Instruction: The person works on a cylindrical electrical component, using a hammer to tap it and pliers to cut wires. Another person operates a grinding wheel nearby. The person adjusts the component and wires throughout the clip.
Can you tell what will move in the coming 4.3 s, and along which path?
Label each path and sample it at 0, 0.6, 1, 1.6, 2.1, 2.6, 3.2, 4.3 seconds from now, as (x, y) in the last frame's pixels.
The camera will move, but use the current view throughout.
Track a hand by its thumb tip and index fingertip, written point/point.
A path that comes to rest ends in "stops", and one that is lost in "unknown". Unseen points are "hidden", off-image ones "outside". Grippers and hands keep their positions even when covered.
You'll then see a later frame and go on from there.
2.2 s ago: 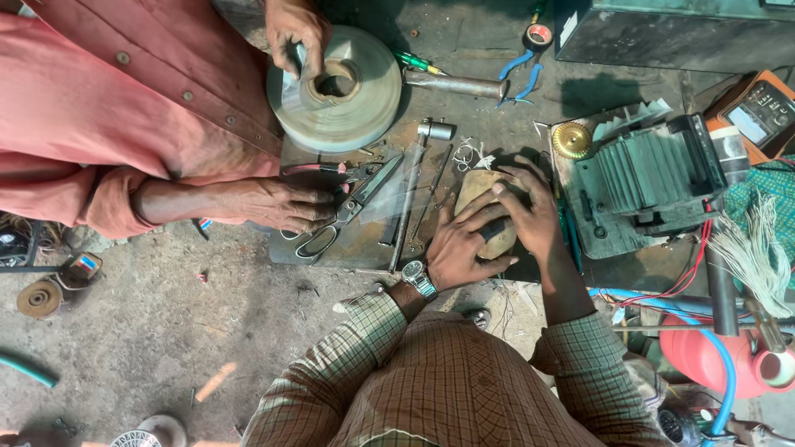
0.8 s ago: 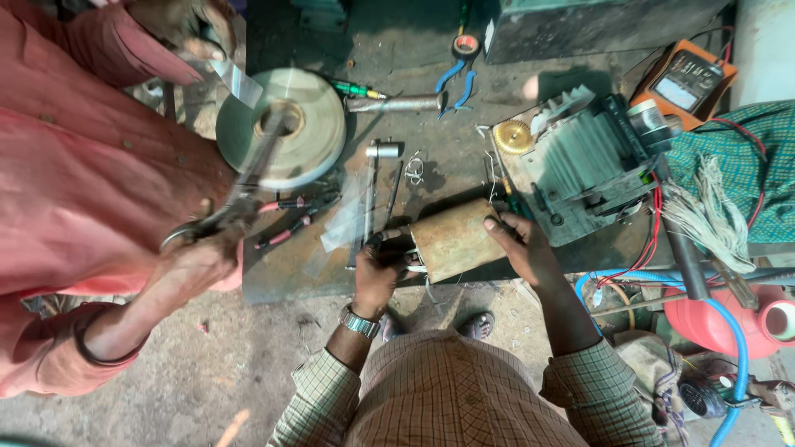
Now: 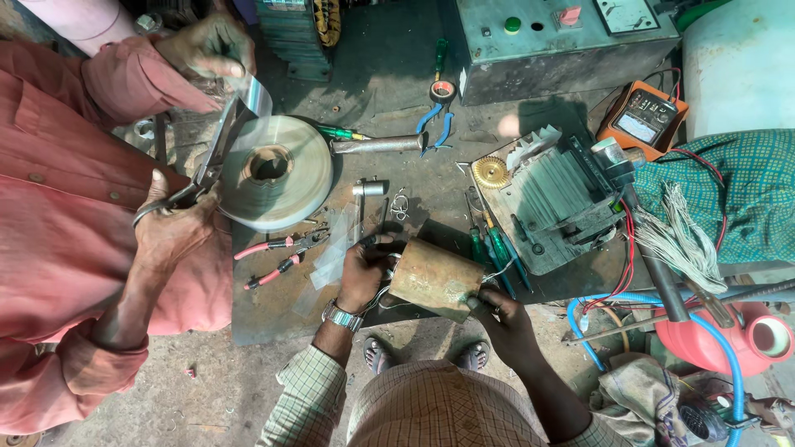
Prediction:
cylindrical motor stator with wires: (436, 279) (436, 278) (434, 278) (433, 278) (442, 273) (439, 270) (431, 272) (400, 267)
left hand: (390, 260)/(395, 238) (384, 262)/(390, 256) (388, 252)/(397, 245) (390, 251)/(395, 243) (396, 250)/(394, 245) (395, 249)/(393, 245) (385, 248)/(386, 238) (393, 247)/(396, 239)
right hand: (471, 304)/(466, 302) (472, 305)/(471, 298) (465, 331)/(468, 311) (485, 320)/(474, 305) (491, 302)/(483, 287) (483, 243)/(471, 233) (359, 189)/(357, 184) (368, 262)/(360, 242)

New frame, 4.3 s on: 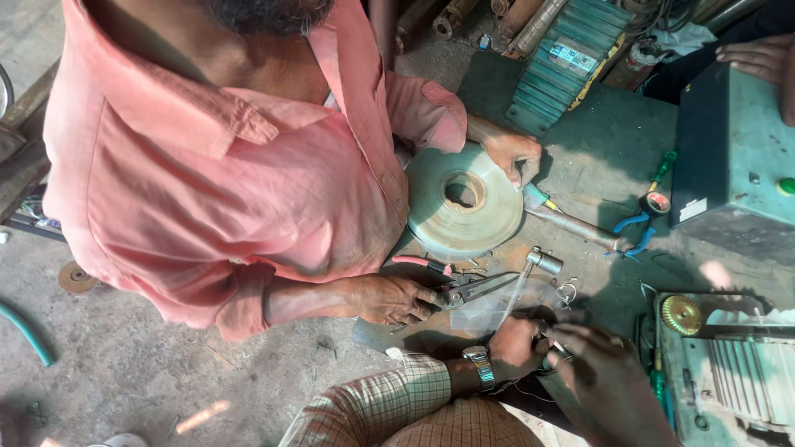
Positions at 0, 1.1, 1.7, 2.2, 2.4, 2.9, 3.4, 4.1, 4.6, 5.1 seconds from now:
cylindrical motor stator with wires: (565, 379) (601, 394) (609, 401) (633, 416) (633, 416) (633, 416) (633, 416) (633, 416) (589, 409) (571, 405)
ribbed steel rod: hidden hidden (14, 435) outside outside outside outside outside outside outside
left hand: (547, 342)/(554, 336) (352, 355)/(351, 339) (116, 415)/(58, 434) outside outside outside outside outside/(633, 446) (579, 356)/(588, 348) (555, 345)/(573, 348)
right hand: (552, 364)/(550, 338) (580, 403)/(604, 336) (586, 431)/(602, 363) (585, 407)/(561, 337) (587, 404)/(559, 342) (578, 446)/(546, 375) outside outside outside outside

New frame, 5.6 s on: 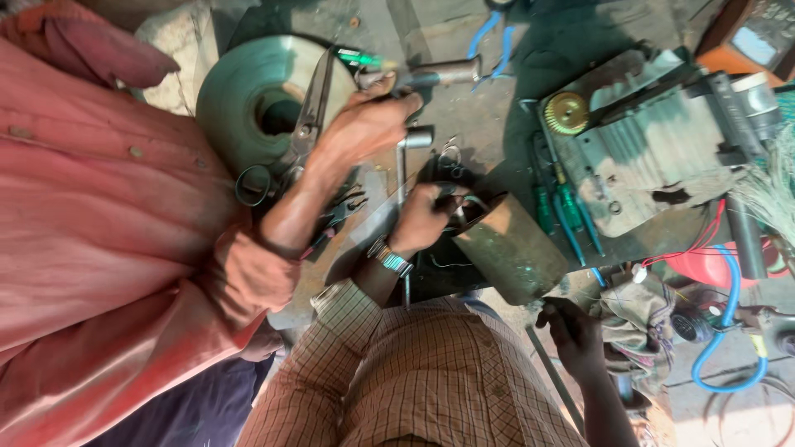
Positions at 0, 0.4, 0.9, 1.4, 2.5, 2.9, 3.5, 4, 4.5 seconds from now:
cylindrical motor stator with wires: (509, 248) (510, 255) (511, 255) (522, 246) (539, 240) (541, 245) (535, 245) (516, 237) (516, 237)
ribbed steel rod: (550, 310) (557, 314) (552, 317) (571, 304) hidden hidden (647, 332) (656, 324) (639, 310)
left hand: (453, 204)/(468, 193) (457, 202)/(471, 195) (469, 212)/(473, 183) (512, 196)/(536, 190) (615, 310)/(666, 280) (614, 300)/(690, 300) (614, 309)/(622, 299) (584, 301)/(592, 287) (582, 292)/(589, 284)
right hand: (550, 311)/(543, 306) (546, 309)/(544, 321) (544, 310)/(545, 303) (555, 299)/(557, 284) (611, 303)/(627, 286) (623, 314)/(634, 290) (694, 326)/(683, 316) (699, 310)/(687, 294) outside

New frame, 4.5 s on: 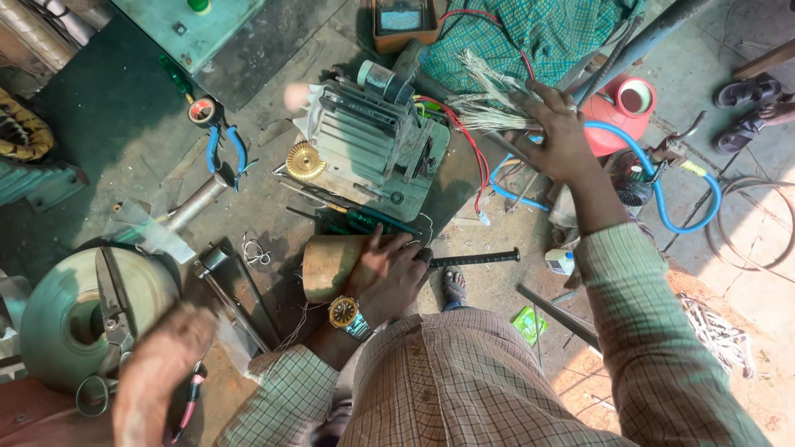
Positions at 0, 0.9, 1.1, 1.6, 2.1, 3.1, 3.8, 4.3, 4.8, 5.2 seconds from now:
cylindrical motor stator with wires: (345, 268) (348, 263) (348, 263) (347, 263) (340, 269) (335, 277) (333, 278) (331, 279) (327, 280) (333, 268)
ribbed steel rod: (460, 261) (462, 246) (464, 249) (464, 248) (465, 265) (450, 274) (444, 277) (437, 278) (432, 283) (448, 276)
metal-handled hammer: (491, 128) (470, 106) (463, 106) (467, 111) (640, 178) (562, 353) (563, 346) (541, 336) (520, 333) (530, 319)
left hand: (423, 273)/(422, 263) (424, 265)/(416, 263) (426, 258)/(421, 256) (432, 260)/(416, 255) (430, 278)/(420, 269) (411, 288)/(405, 273) (408, 293)/(394, 280) (402, 292)/(397, 274) (397, 295)/(395, 278) (405, 288)/(398, 279)
right hand: (505, 134)/(510, 91) (485, 112)/(494, 85) (481, 128)/(487, 106) (471, 135)/(476, 132) (588, 241)/(598, 215) (550, 364)/(548, 356) (550, 356)/(551, 352) (530, 348)/(532, 343) (507, 346)/(510, 342) (515, 334)/(517, 326)

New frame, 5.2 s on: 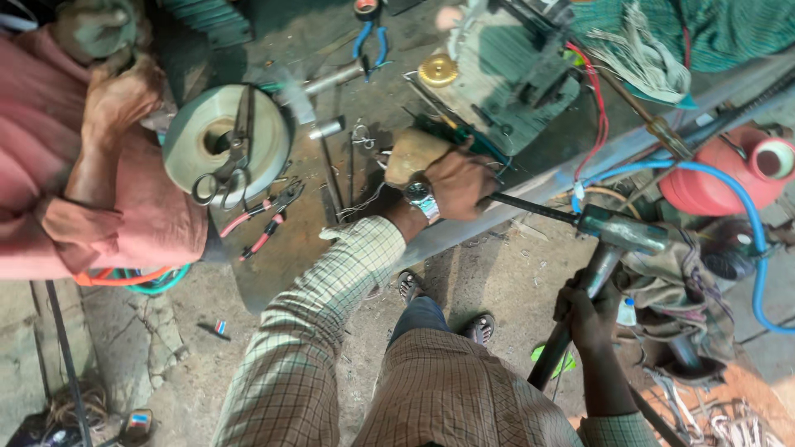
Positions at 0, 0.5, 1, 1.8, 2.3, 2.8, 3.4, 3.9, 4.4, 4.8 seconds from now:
ribbed steel rod: (528, 206) (533, 208) (519, 205) (517, 203) (516, 200) (513, 208) (505, 209) (505, 205) (504, 204) (499, 207)
metal-handled hammer: (589, 288) (592, 289) (582, 288) (583, 299) (559, 282) (560, 290) (559, 294) (561, 280) (558, 280) (541, 277)
left hand: (481, 205)/(478, 195) (494, 209)/(488, 194) (485, 210)/(474, 195) (469, 210)/(475, 195) (475, 204)/(474, 192) (477, 211)/(470, 199) (472, 211)/(462, 200) (462, 205)/(458, 196) stops
right hand: (571, 290)/(576, 283) (576, 291)/(582, 278) (597, 279)/(574, 287) (610, 282)/(588, 283) (584, 262)/(557, 276) (585, 271)/(561, 275) (586, 266)/(560, 272) (580, 255)/(556, 265) (574, 251)/(552, 263) (560, 247)/(543, 261)

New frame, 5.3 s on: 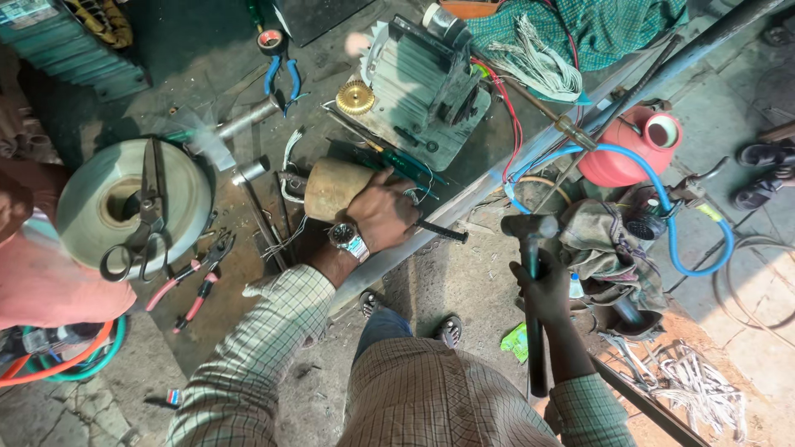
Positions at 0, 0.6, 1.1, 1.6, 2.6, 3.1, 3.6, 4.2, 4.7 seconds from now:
cylindrical motor stator with wires: (345, 191) (353, 204) (345, 203) (347, 194) (347, 179) (342, 195) (359, 189) (360, 171) (344, 170)
ribbed steel rod: (437, 230) (433, 236) (434, 228) (442, 214) (505, 217) (596, 137) (538, 87) (538, 73) (522, 70)
metal-handled hammer: (533, 286) (491, 190) (545, 107) (518, 62) (530, 71) stops
left hand: (418, 215)/(429, 212) (409, 236)/(407, 227) (410, 231)/(406, 230) (399, 205)/(416, 189) (428, 219)/(415, 178) (378, 216)/(413, 181) (379, 236)/(393, 153) (392, 199)/(353, 117) (367, 155)/(289, 132)
right hand: (511, 263)/(520, 255) (475, 200)/(485, 169) (521, 111)/(539, 77) (495, 58)/(499, 30) (545, 226)/(538, 234) (668, 185)/(656, 196) (541, 100)/(549, 96) (525, 91)/(524, 77) (492, 131)/(486, 123)

